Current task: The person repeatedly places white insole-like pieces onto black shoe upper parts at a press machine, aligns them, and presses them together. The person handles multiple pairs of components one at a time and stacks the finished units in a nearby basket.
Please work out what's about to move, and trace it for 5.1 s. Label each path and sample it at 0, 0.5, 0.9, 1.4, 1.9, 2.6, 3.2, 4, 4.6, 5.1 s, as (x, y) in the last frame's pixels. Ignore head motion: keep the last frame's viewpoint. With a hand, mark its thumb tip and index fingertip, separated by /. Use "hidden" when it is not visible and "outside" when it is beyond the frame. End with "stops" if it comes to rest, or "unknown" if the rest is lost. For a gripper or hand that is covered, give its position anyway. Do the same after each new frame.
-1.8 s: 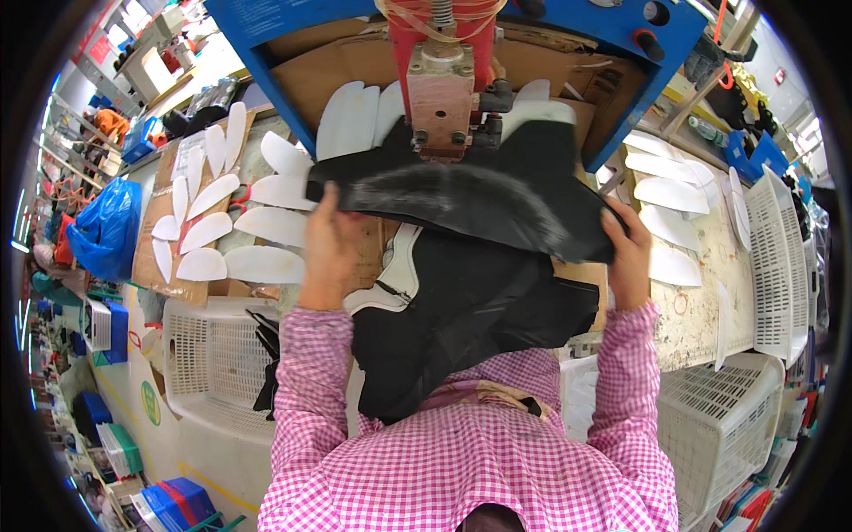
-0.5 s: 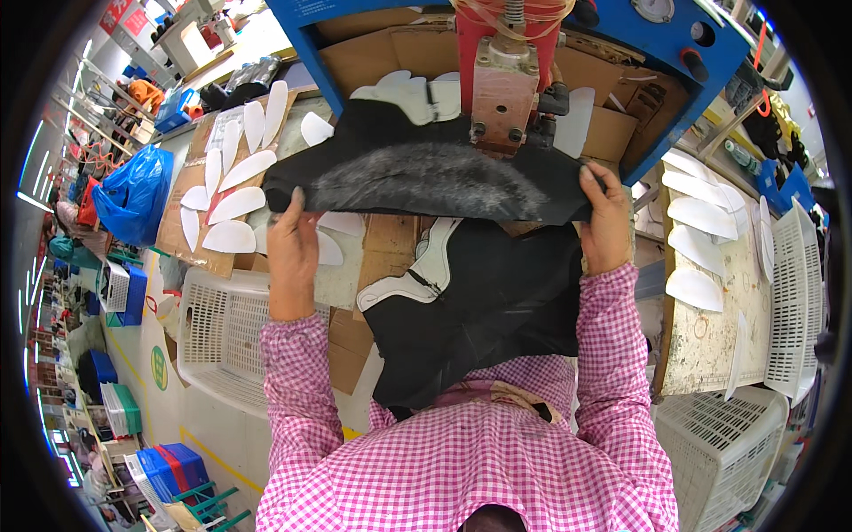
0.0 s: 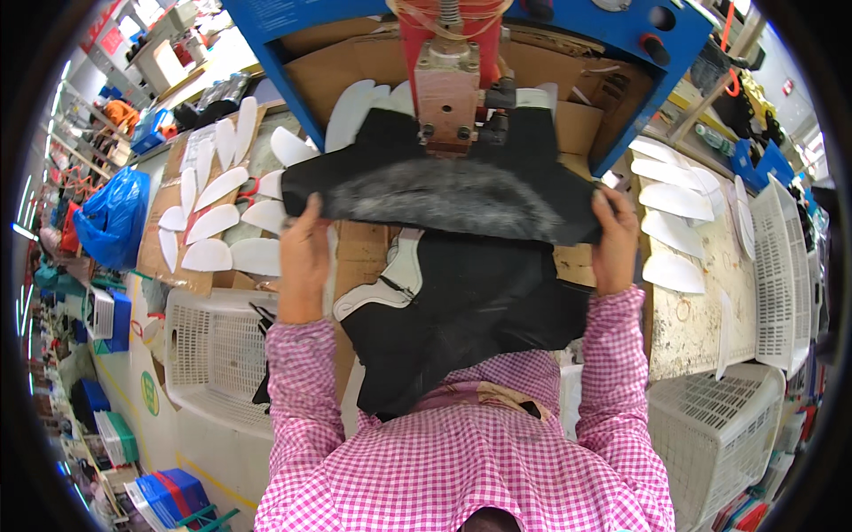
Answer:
black shoe upper with white collar: (443, 186) (498, 197) (390, 183) (490, 181) (470, 265) (471, 292) (471, 292) (471, 292) (450, 290) (453, 279)
white curved insert: (547, 92) (547, 92) (547, 92) (547, 92) (547, 92) (534, 130) (614, 157) (444, 465) (528, 302) (538, 285)
left hand: (312, 195)/(313, 181) (385, 205)/(380, 183) (261, 212)/(264, 198) (368, 177)/(370, 161) (334, 262)/(344, 243) (280, 326)/(276, 310) (475, 257)/(470, 230) (456, 372)/(487, 357) (405, 349)/(419, 337) (442, 334)/(437, 309)
right hand: (596, 198)/(597, 185) (654, 220)/(653, 208) (539, 175)/(538, 166) (648, 201)/(647, 188) (611, 312)/(618, 302) (525, 187)/(531, 182) (624, 223)/(631, 221) (536, 409)/(510, 288) (577, 296)/(559, 262) (576, 287)/(553, 260)

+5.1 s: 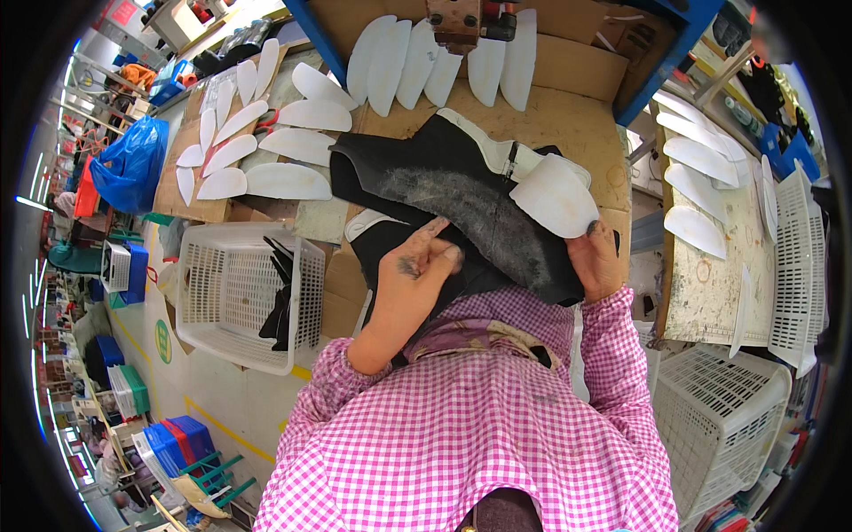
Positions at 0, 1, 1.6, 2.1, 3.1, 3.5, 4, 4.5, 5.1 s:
black shoe upper with white collar: (469, 202) (453, 181) (454, 179) (453, 168) (454, 153) (467, 157) (440, 177) (438, 186) (461, 187)
white curved insert: (554, 198) (483, 222) (455, 226) (470, 233) (447, 220) (449, 213) (443, 223) (422, 218) (487, 224)
left hand: (452, 251)/(449, 228) (431, 214)/(432, 225) (432, 214)/(435, 226) (467, 230)/(474, 206) (442, 203)/(444, 190) (397, 185)/(396, 172) (406, 214)/(402, 201) (414, 222)/(407, 210) (442, 223)/(441, 187)
right hand: (595, 222)/(573, 195) (543, 254)/(505, 206) (522, 245)/(476, 214) (514, 241)/(460, 204) (523, 272)/(466, 204) (553, 244)/(570, 201) (545, 237)/(560, 204) (445, 262)/(440, 211) (443, 273)/(441, 236)

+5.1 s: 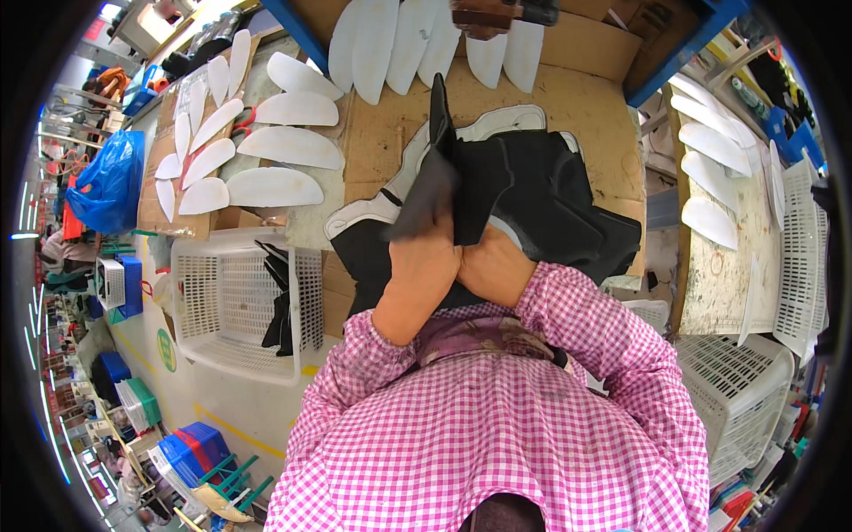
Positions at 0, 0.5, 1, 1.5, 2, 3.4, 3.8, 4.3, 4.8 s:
black shoe upper with white collar: (466, 180) (531, 229) (387, 175) (452, 189) (442, 196) (272, 395) (194, 314) (292, 318) hidden
white curved insert: (503, 229) (452, 224) (391, 219) (477, 235) (456, 244) hidden hidden hidden hidden
black shoe upper with white collar: (370, 253) (370, 253) (370, 253) (370, 253) (370, 253) (370, 253) (370, 253) (370, 253) (463, 221)
left hand: (449, 224)/(447, 185) (520, 280)/(528, 251) (318, 221)/(314, 209) (410, 315)/(410, 281) (397, 253)/(393, 237) (215, 396)/(225, 377) (200, 325)/(195, 321) (273, 302)/(270, 297) (299, 317)/(298, 288)
right hand: (453, 276)/(448, 235) (480, 310)/(486, 268) (474, 355)/(468, 301) (506, 233)/(497, 211) (479, 244)/(475, 227) (285, 347)/(234, 363) (372, 339)/(319, 309) (451, 293)/(422, 259) (461, 162)/(474, 114)

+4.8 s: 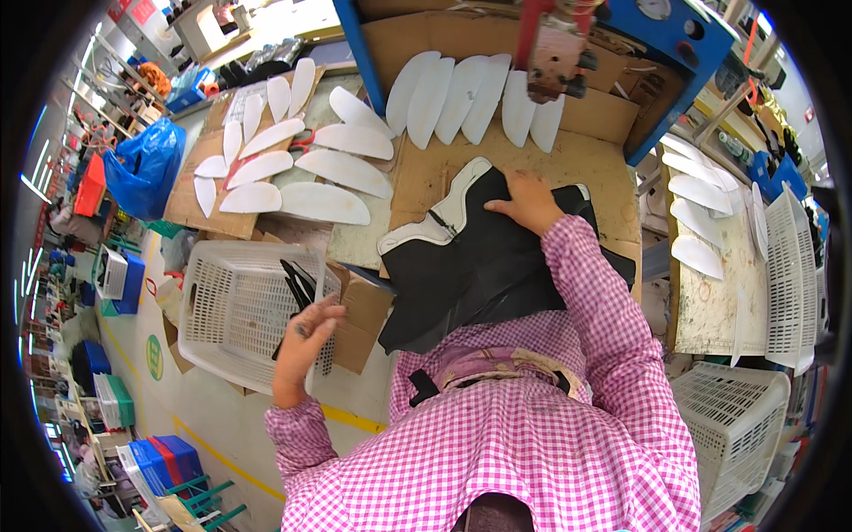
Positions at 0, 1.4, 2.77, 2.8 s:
black shoe upper with white collar: (486, 259) (497, 166) (593, 167) (590, 164)
left hand: (333, 322)/(334, 297) (428, 205)/(429, 185) (485, 137)/(508, 135) (486, 134)/(509, 133)
right hand: (491, 205)/(504, 167) (622, 200)/(611, 193) (692, 234)/(688, 223) (692, 233)/(688, 221)

